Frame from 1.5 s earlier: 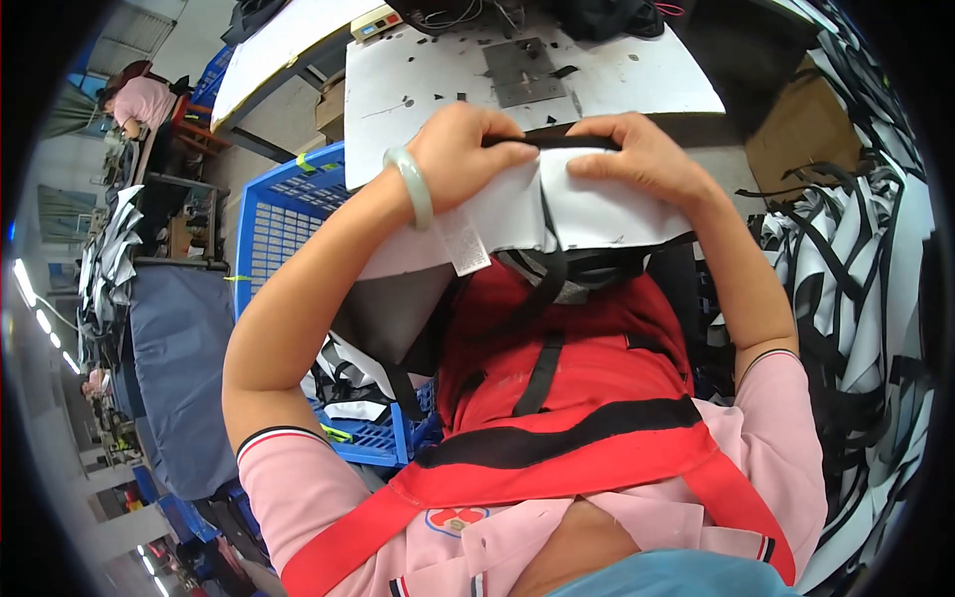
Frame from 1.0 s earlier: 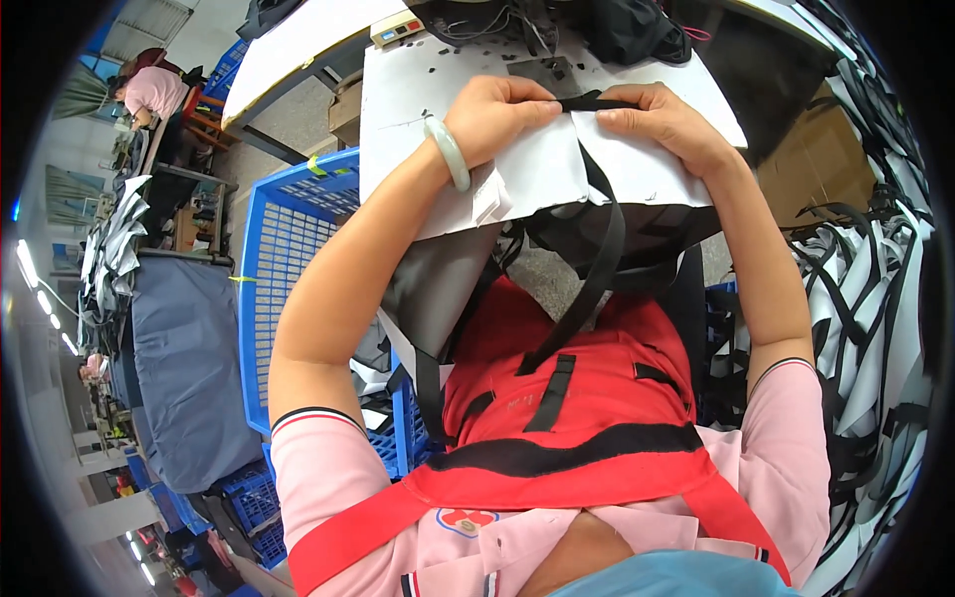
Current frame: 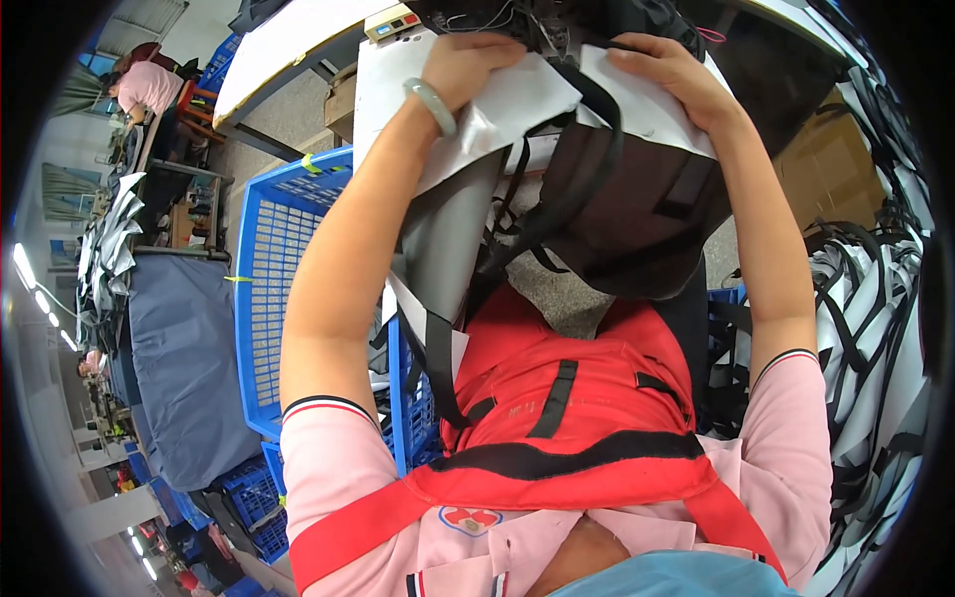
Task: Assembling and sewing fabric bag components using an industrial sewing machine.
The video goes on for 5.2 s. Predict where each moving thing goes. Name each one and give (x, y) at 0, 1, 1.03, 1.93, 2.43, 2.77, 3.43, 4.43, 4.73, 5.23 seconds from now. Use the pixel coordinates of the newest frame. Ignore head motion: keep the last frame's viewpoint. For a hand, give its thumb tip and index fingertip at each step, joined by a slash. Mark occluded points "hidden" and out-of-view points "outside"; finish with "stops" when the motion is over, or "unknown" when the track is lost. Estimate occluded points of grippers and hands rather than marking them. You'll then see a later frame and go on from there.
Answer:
grey and white bag panel with black straps: (634, 194) (518, 317) (518, 315) (488, 279) (483, 303) (489, 289) (609, 311) (660, 258) (653, 216) (644, 194)
grey and white bag panel with black straps: (455, 209) (348, 322) (348, 322) (348, 322) (348, 322) (348, 322) (397, 357) (454, 292) (450, 262) (463, 236)
left hand: (517, 55)/(521, 52) (550, 219)/(552, 223) (549, 231)/(554, 236) (408, 247)/(406, 232) (396, 296)/(401, 283) (396, 282)/(397, 264) (437, 261)/(416, 269) (558, 161)/(561, 147) (546, 108)/(547, 101) (543, 79)/(541, 74)
right hand: (611, 52)/(604, 58) (548, 328)/(544, 311) (551, 325)/(555, 318) (523, 332)/(504, 281) (531, 331)/(529, 320) (544, 322)/(541, 315) (639, 350)/(610, 238) (645, 195)/(662, 176) (626, 140)/(646, 132) (616, 100)/(623, 93)

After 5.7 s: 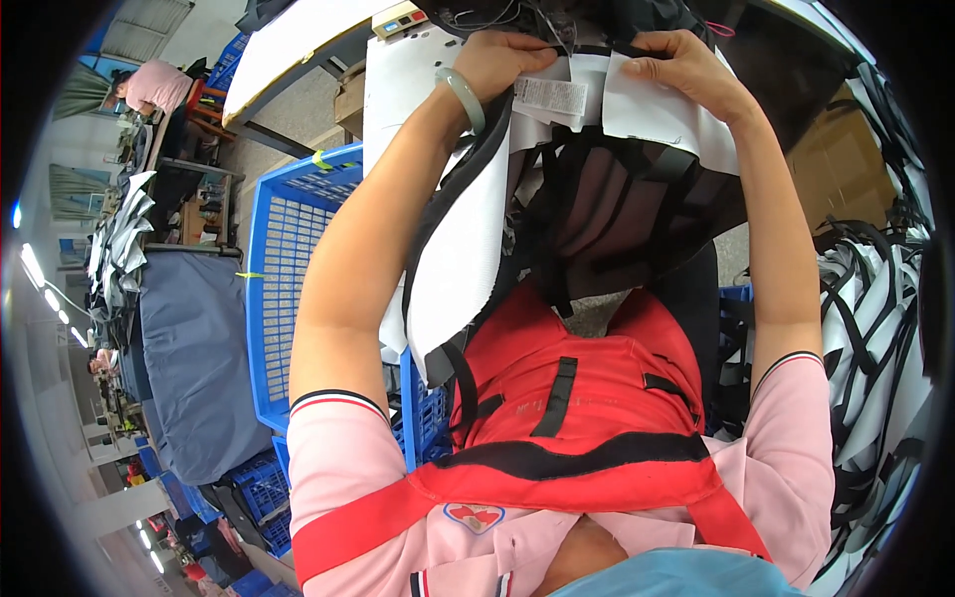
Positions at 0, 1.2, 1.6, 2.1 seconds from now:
grey and white bag panel with black straps: (649, 179) (696, 302) (859, 515) (895, 449)
grey and white bag panel with black straps: (470, 224) (489, 311) (503, 285) (514, 293)
left hand: (549, 61)/(546, 52) (545, 217)/(547, 225) (569, 232)/(570, 241) (565, 242)/(572, 242)
right hand: (625, 71)/(630, 62) (749, 310)/(769, 293) unknown

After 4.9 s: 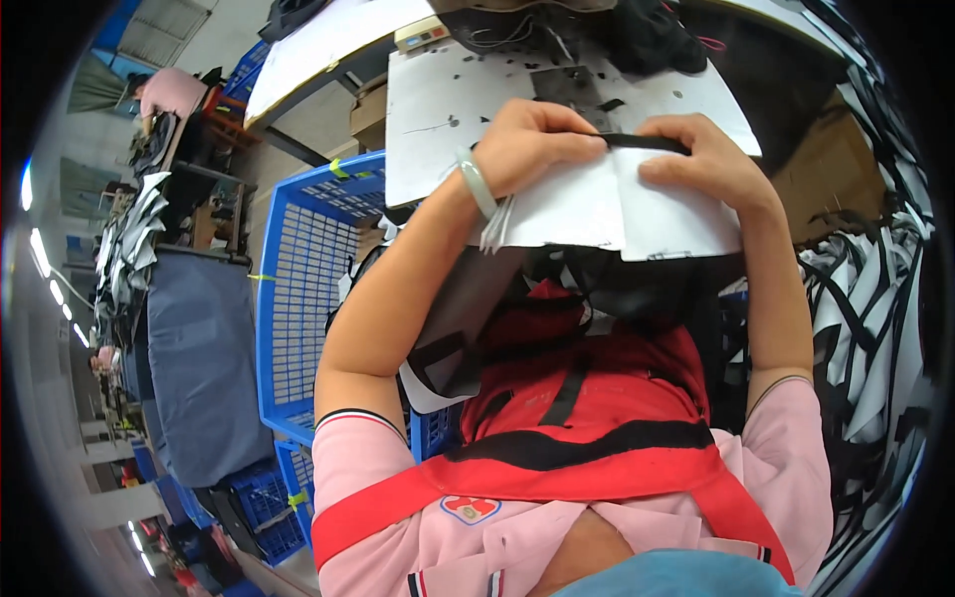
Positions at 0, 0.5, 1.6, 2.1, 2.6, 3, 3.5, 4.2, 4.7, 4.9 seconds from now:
grey and white bag panel with black straps: (671, 246) (651, 194) (651, 193) (545, 312) (531, 291) (543, 274) (629, 316) (669, 227) (661, 201) (659, 190)
grey and white bag panel with black straps: (485, 276) (483, 243) (486, 242) (411, 289) (365, 319) (365, 319) (461, 307) (475, 266) (480, 231) (481, 231)
left hand: (599, 150)/(599, 148) (566, 104)/(571, 100) (550, 96)/(550, 94) (606, 222)/(606, 203) (412, 311)/(421, 290) (437, 311)/(435, 305) (603, 281)/(565, 265) (580, 132)/(575, 126) (567, 83)/(571, 84) (563, 79)/(566, 79)
right hand: (643, 168)/(640, 160) (610, 115)/(604, 105) (629, 80)/(619, 77) (536, 305)/(522, 265) (602, 320)/(595, 304) (603, 315)/(593, 288) (634, 307)/(622, 287) (668, 164)/(667, 152) (631, 103)/(632, 83) (624, 94)/(628, 72)

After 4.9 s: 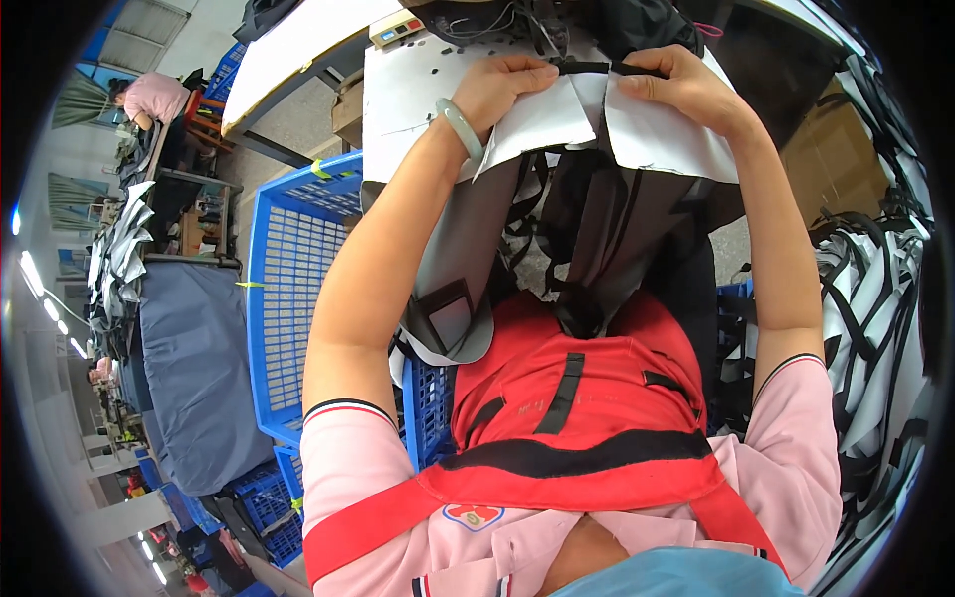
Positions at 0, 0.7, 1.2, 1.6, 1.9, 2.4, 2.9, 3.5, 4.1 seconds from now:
grey and white bag panel with black straps: (657, 194) (647, 178) (663, 182) (638, 164) (633, 171) (641, 222) (595, 279) (918, 301) (907, 352)
grey and white bag panel with black straps: (470, 231) (464, 219) (472, 247) (467, 243) (467, 245) (479, 256) (452, 287) (467, 252) (485, 270)
left hand: (553, 75)/(557, 74) (535, 58)/(538, 55) (586, 151)/(575, 157) (545, 124)/(547, 133) (540, 128)/(542, 139) (568, 181)/(563, 183) (552, 265)/(550, 251) (531, 222)/(541, 216) (586, 260)/(587, 253)
right hand: (621, 91)/(624, 66) (616, 67)/(624, 46) (624, 112)/(621, 95) (589, 66)/(593, 44) (581, 72)/(584, 61) (601, 160)/(600, 143) (621, 273)/(620, 239) unknown

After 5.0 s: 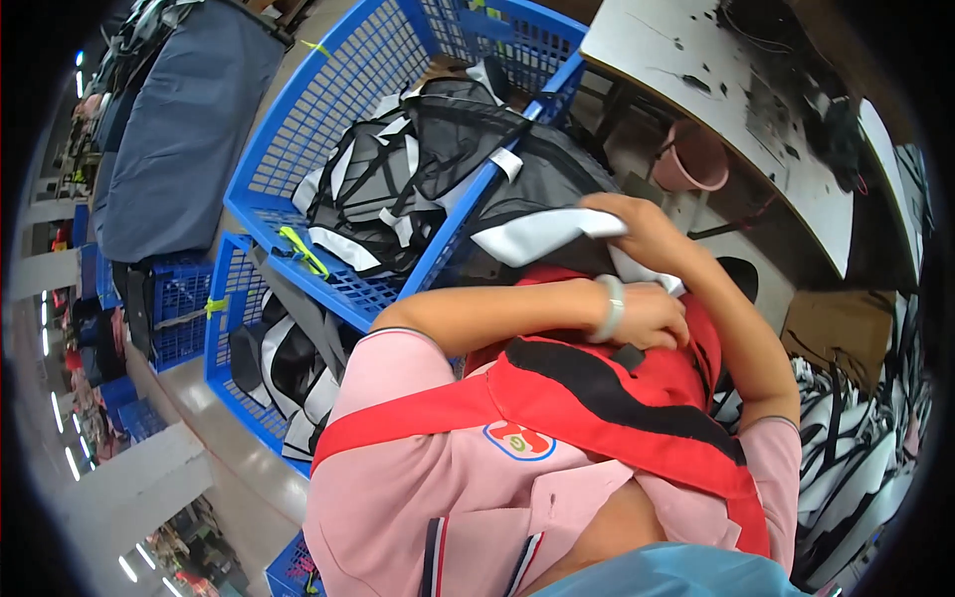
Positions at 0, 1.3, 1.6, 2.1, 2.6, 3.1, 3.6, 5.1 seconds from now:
grey and white bag panel with black straps: (545, 201) (692, 296) (767, 329) (799, 253) (777, 215) (777, 204) (772, 212) (685, 206)
grey and white bag panel with black straps: (410, 157) (542, 158) (691, 216) (726, 166) (715, 137) (701, 123) (686, 117) (451, 140)
left hand: (670, 350)/(678, 343) (711, 234)/(712, 222) (803, 236)/(794, 227) (806, 156)/(798, 152) (792, 112)/(788, 114) (792, 99)/(789, 98) (786, 76)/(780, 77) (525, 149)/(521, 156)
right hand: (605, 234)/(589, 206) (695, 253)/(705, 184) (781, 264)/(789, 210) (826, 182)/(806, 169) (817, 142)/(802, 133) (820, 131)/(804, 121) (844, 153)/(831, 142) (788, 281)/(784, 278)

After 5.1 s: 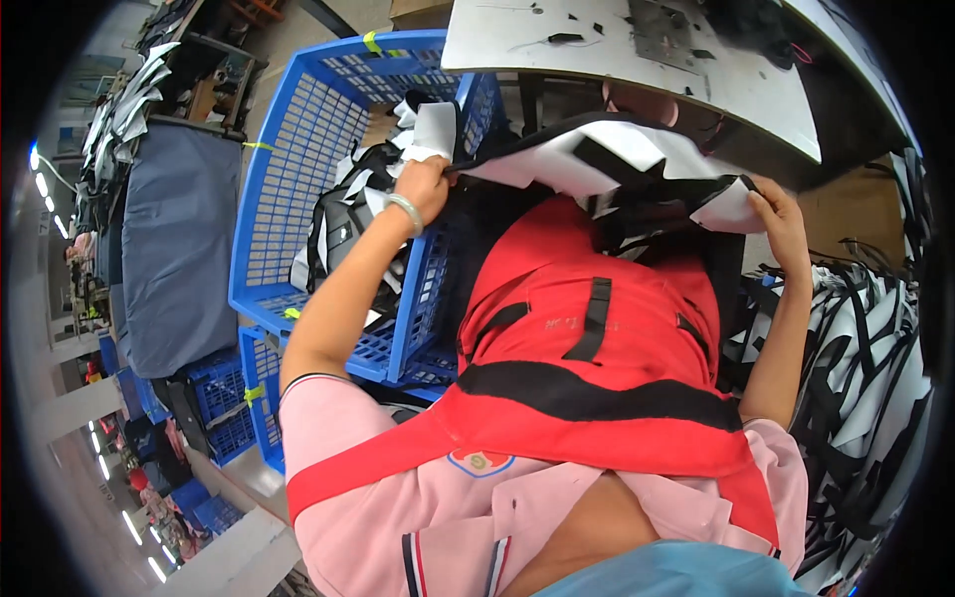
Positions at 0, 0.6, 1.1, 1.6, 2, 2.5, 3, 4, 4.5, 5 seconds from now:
grey and white bag panel with black straps: (612, 164) (780, 265) (757, 218) (790, 211) (811, 196) (759, 158) (739, 132) (725, 130) (734, 235) hidden
grey and white bag panel with black straps: (380, 194) (613, 184) (570, 119) (663, 166) (644, 139) (619, 89) (604, 75) (597, 75) (585, 189) (615, 232)
left hand: (447, 175)/(448, 181) (721, 190)/(707, 163) (647, 153)/(683, 113) (668, 119)/(680, 100) (671, 82)/(686, 77) (686, 36)/(674, 32) (670, 17)/(660, 17) outside (597, 159)/(601, 124) (633, 216)/(649, 191)
right hand: (756, 193)/(752, 191) (798, 223)/(802, 195) (752, 168)/(753, 159) (801, 152)/(801, 150) (818, 144)/(809, 146) (773, 72)/(763, 75) (747, 39)/(741, 48) (749, 28)/(743, 30) (757, 210)/(763, 204) unknown

